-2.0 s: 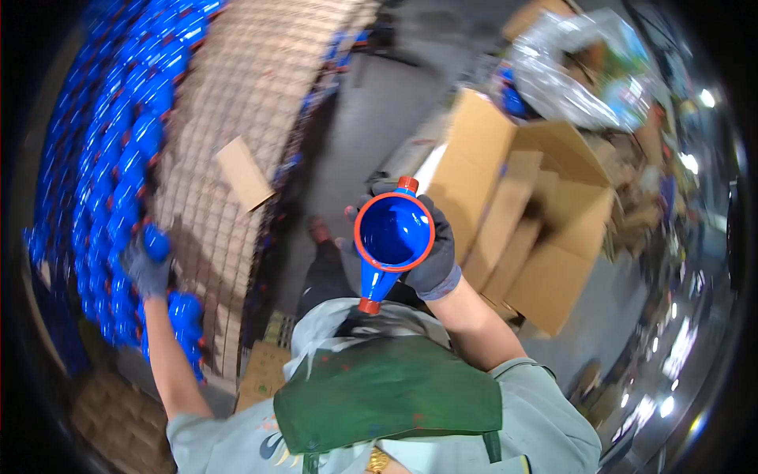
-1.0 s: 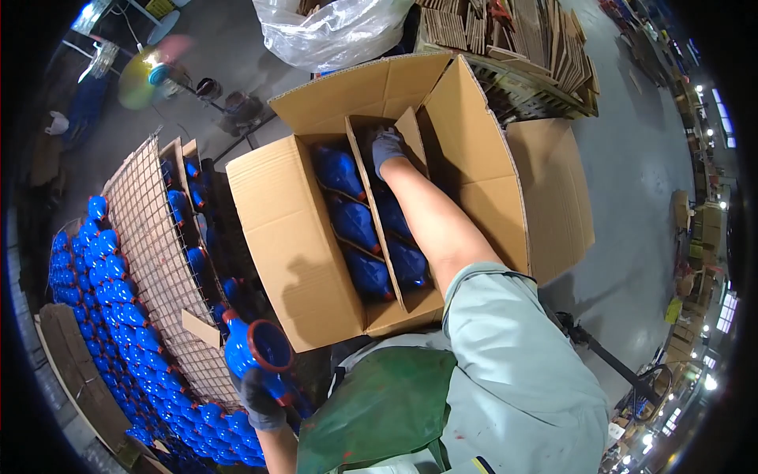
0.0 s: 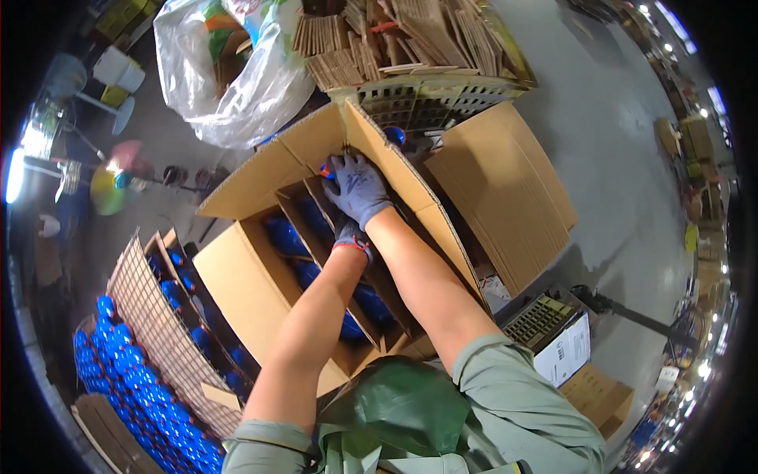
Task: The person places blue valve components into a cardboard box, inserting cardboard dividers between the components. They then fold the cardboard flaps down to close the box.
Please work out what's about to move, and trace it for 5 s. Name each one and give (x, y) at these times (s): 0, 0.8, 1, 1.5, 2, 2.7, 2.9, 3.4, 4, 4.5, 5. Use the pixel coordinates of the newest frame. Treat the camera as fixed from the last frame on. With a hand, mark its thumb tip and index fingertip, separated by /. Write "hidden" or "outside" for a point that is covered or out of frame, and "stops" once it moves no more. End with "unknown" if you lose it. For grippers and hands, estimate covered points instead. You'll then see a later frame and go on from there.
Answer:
blue valve with red rims: (329, 172) (363, 209) (363, 209) (363, 209) (363, 209) hidden hidden hidden hidden hidden hidden
bunch of long cardboard strips: hidden (287, 51) (283, 25) (349, 241) (338, 280) (400, 166) (420, 164) (221, 399) (223, 420) stops
blue valve with red rims: hidden hidden hidden hidden hidden hidden hidden outside (275, 466) (314, 378) (343, 345)
blue valve with red rims: hidden hidden hidden hidden hidden hidden hidden hidden outside (241, 468) (364, 352)
left hand: (378, 222)/(371, 207) (277, 53)/(272, 46) (253, 27)/(254, 32) (293, 411)/(278, 396) (356, 356)/(335, 327) (375, 334)/(371, 322) (384, 317)/(384, 306) (262, 426)/(256, 417) outside/(256, 467) (248, 464)/(232, 466) (319, 420)/(289, 406)
right hand: (326, 188)/(334, 163) (351, 318)/(343, 301) (386, 321)/(379, 305) (343, 353)/(330, 329) (370, 334)/(368, 314) (420, 273)/(426, 252) (418, 284)/(420, 258) (329, 398)/(309, 391) (270, 445)/(277, 446) (335, 367)/(310, 347) (384, 314)/(360, 303)

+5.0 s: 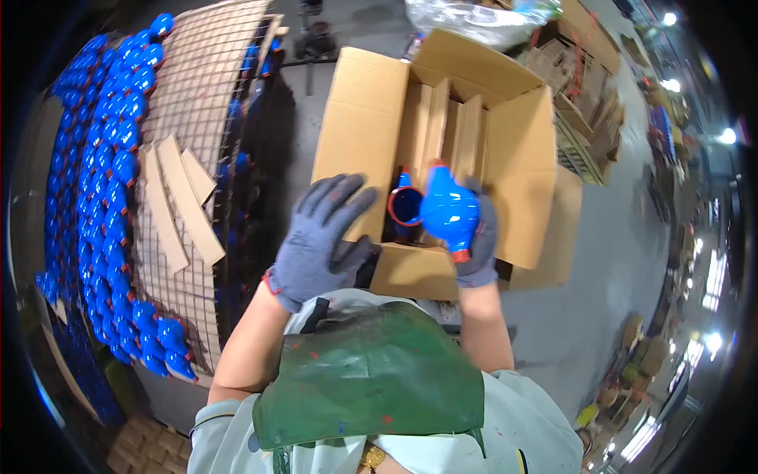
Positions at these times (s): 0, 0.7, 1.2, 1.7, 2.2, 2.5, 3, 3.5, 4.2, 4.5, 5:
blue valve with red rims: hidden (189, 291) (501, 212) (485, 216) stops
stack of small cardboard dividers: hidden hidden hidden hidden hidden hidden hidden hidden hidden (492, 4) (450, 171)
left hand: (362, 241)/(375, 194) (202, 301)/(176, 284) (412, 196)/(420, 172) (293, 203)/(292, 191) (211, 178)/(193, 182) (294, 92)/(295, 76) (479, 52)/(489, 47) (473, 7)/(472, 7) (490, 37)/(489, 26) outside (425, 204)/(458, 179)
right hand: (486, 199)/(464, 183) (377, 230)/(400, 190) (496, 210)/(518, 194) (456, 201)/(463, 183) (347, 225)/(349, 189) (341, 222)/(345, 187) (450, 220)/(474, 204) (446, 232)/(460, 219) (430, 249)/(447, 231) (435, 239)/(450, 220) (459, 180)/(457, 156)

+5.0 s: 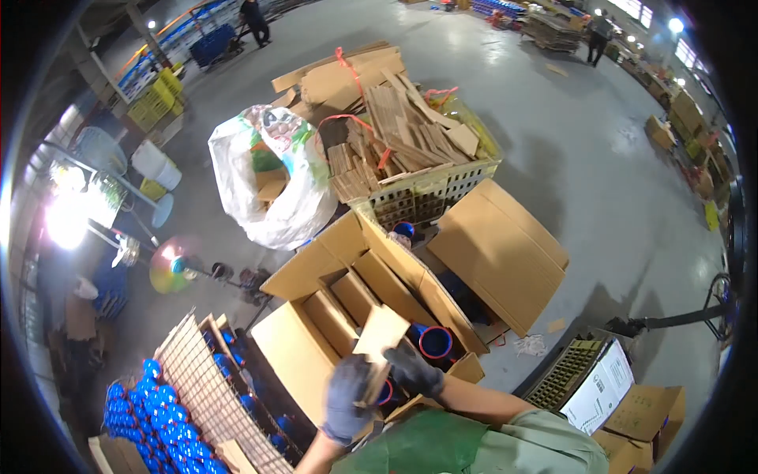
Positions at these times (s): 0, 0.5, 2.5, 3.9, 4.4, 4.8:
stack of small cardboard dividers: (379, 341) (440, 367) (455, 362) (261, 455) stops
blue valve with red rims: hidden hidden hidden (279, 403) (342, 349) (343, 346)
blue valve with red rims: hidden hidden hidden hidden (208, 471) outside
left hand: (372, 395)/(370, 367) (331, 351)/(338, 342) (420, 329)/(422, 310) (285, 423)/(301, 408) (286, 426)/(289, 417) outside
right hand: (379, 356)/(366, 337) (442, 373)/(428, 362) (449, 368)/(445, 354) (311, 402)/(302, 368) (347, 349)/(333, 334) (351, 367)/(330, 348)

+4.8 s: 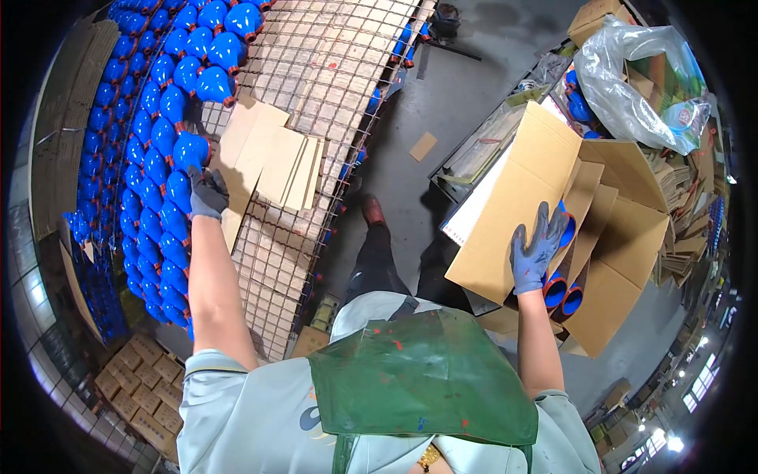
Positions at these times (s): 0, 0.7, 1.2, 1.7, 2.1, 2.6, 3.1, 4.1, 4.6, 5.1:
stack of small cardboard dividers: (290, 168) (290, 168) (290, 168) (290, 168) (290, 168) (290, 168) (437, 158) (545, 263) (537, 259) (540, 256)
blue valve with red rims: (192, 152) (614, 252) (580, 245) stops
blue valve with red rims: (180, 190) (180, 185) (181, 182) (307, 175) (627, 285) (590, 242) (594, 266) stops
left hand: (189, 170)/(207, 170) (522, 313)/(524, 292) (190, 184)/(159, 184) (277, 164)/(320, 151) (589, 281)/(599, 264) (412, 197)/(419, 172) (429, 201)/(428, 164) (581, 234)/(579, 222) (581, 197)/(582, 194) (608, 246)/(609, 239)
right hand: (522, 228)/(545, 203) (609, 242)/(622, 229) (515, 238)/(535, 213) (503, 239)/(531, 213) (638, 283)/(648, 270) (588, 239)/(590, 244) (513, 235)/(541, 195) (579, 273)/(576, 258) (569, 285)/(574, 278) (587, 297)/(591, 281)

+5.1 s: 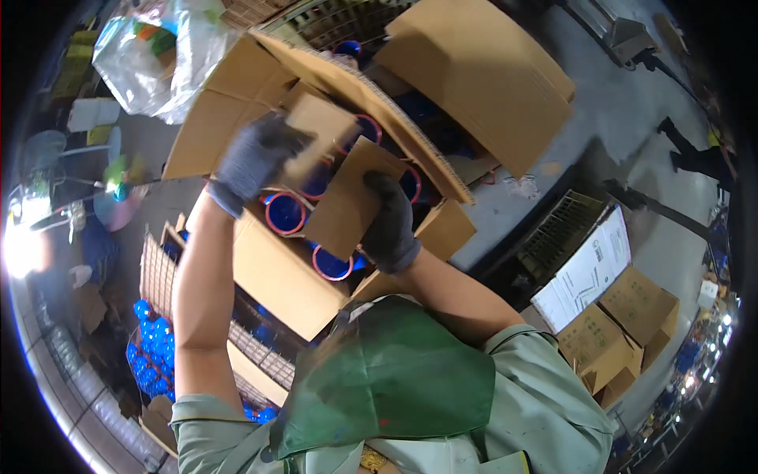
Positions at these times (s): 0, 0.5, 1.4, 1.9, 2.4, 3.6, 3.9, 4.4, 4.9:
stack of small cardboard dividers: (353, 198) (346, 424) (248, 370) stops
blue valve with red rims: hidden hidden hidden (219, 367) (248, 182) (240, 181) stops
blue valve with red rims: hidden hidden hidden hidden hidden (319, 421) (295, 370) (266, 120) (260, 141)
blue valve with red rims: hidden hidden hidden hidden hidden (314, 440) (327, 427) (282, 384) (230, 109)
left hand: (297, 148)/(303, 130) (295, 129)/(301, 105) (248, 376)/(245, 377) (227, 380)/(229, 373) (273, 237)/(244, 203) (323, 434)/(324, 426) (331, 420)/(322, 427) (286, 397)/(274, 370) (308, 126)/(298, 105)
right hand: (366, 186)/(350, 171) outside (289, 257)/(268, 244) (294, 250)/(271, 240) (245, 182)/(243, 147) (314, 424)/(298, 412) (268, 366)/(270, 354) (265, 135)/(244, 99) (234, 121)/(209, 76)

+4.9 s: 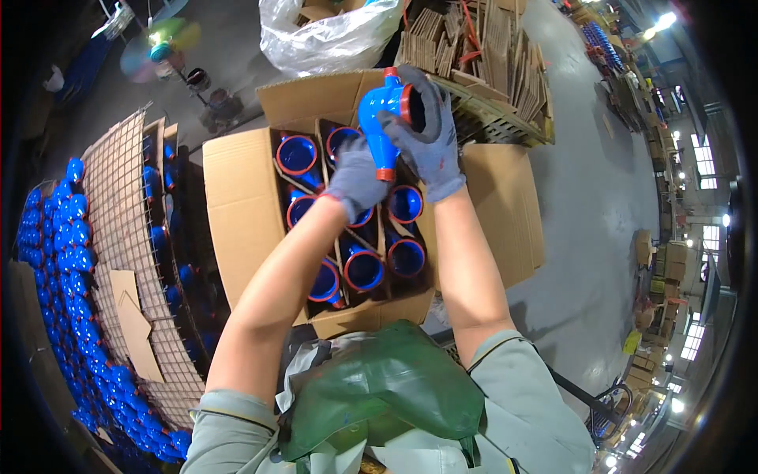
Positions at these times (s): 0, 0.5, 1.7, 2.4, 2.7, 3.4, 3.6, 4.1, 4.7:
open cardboard box: (338, 201) (338, 201) (338, 201) (338, 201) (338, 201) (369, 195) (369, 188) (305, 263) (379, 288)
blue valve with red rims: (390, 118) (386, 155) hidden (388, 137) (388, 137) hidden hidden hidden hidden
left hand: (385, 171)/(388, 150) (392, 213)/(395, 184) (178, 224)/(177, 211) (164, 169)/(161, 152) (192, 183)/(190, 170) (289, 77)/(296, 77) (271, 95)/(279, 93) (191, 352)/(202, 319) (281, 289)/(294, 286)
right hand: (378, 127)/(396, 80) (374, 135)/(379, 109) (359, 159)/(357, 139) (399, 331)/(409, 326) (419, 353)/(412, 329) (429, 250)/(452, 256) (421, 241)/(446, 251) (382, 203)/(395, 186) (429, 200)/(425, 191)

